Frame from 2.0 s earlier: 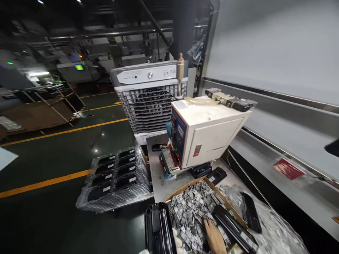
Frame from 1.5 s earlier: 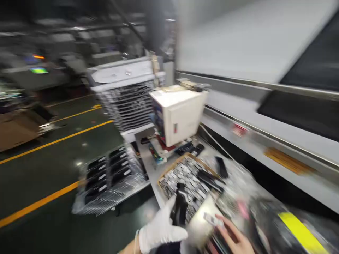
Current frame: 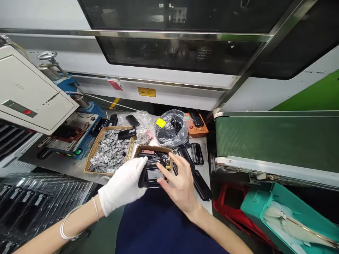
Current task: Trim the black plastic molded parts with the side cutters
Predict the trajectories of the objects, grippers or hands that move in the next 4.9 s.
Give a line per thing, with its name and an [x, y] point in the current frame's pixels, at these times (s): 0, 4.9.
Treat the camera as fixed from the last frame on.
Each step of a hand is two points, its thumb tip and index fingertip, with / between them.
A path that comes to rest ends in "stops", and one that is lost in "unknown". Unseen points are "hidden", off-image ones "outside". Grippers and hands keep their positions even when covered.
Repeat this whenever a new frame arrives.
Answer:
right hand: [161, 176]/[158, 164] [176, 130]/[178, 129]

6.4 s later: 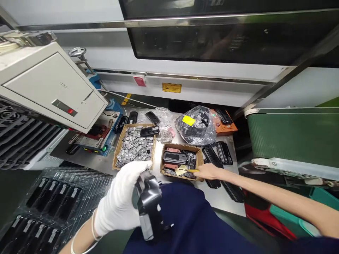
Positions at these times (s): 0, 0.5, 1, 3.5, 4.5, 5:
black plastic molded housing: [150, 205] [158, 189] [159, 189] hidden hidden hidden
yellow-handled side cutters: [192, 171] [196, 223] [199, 212] [222, 234] [222, 228] [212, 238]
left hand: [152, 193]/[148, 165] [156, 182]/[163, 158] [149, 180]/[162, 160] unknown
right hand: [190, 174]/[195, 176] outside/[177, 212] [223, 241]/[180, 204] outside/[199, 232] outside/[216, 245] outside/[217, 253]

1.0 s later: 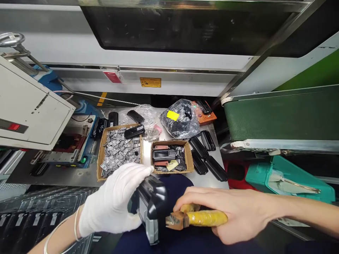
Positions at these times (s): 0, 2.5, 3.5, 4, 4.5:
black plastic molded housing: [150, 207] hidden hidden hidden [150, 231]
small gray plastic latch: [149, 224] hidden hidden hidden [146, 253]
yellow-handled side cutters: [195, 217] [217, 229] [218, 225] [209, 235] [213, 243]
right hand: [220, 240]/[175, 212] outside/[196, 231] [249, 252]/[213, 242] outside/[215, 248] outside/[202, 226]

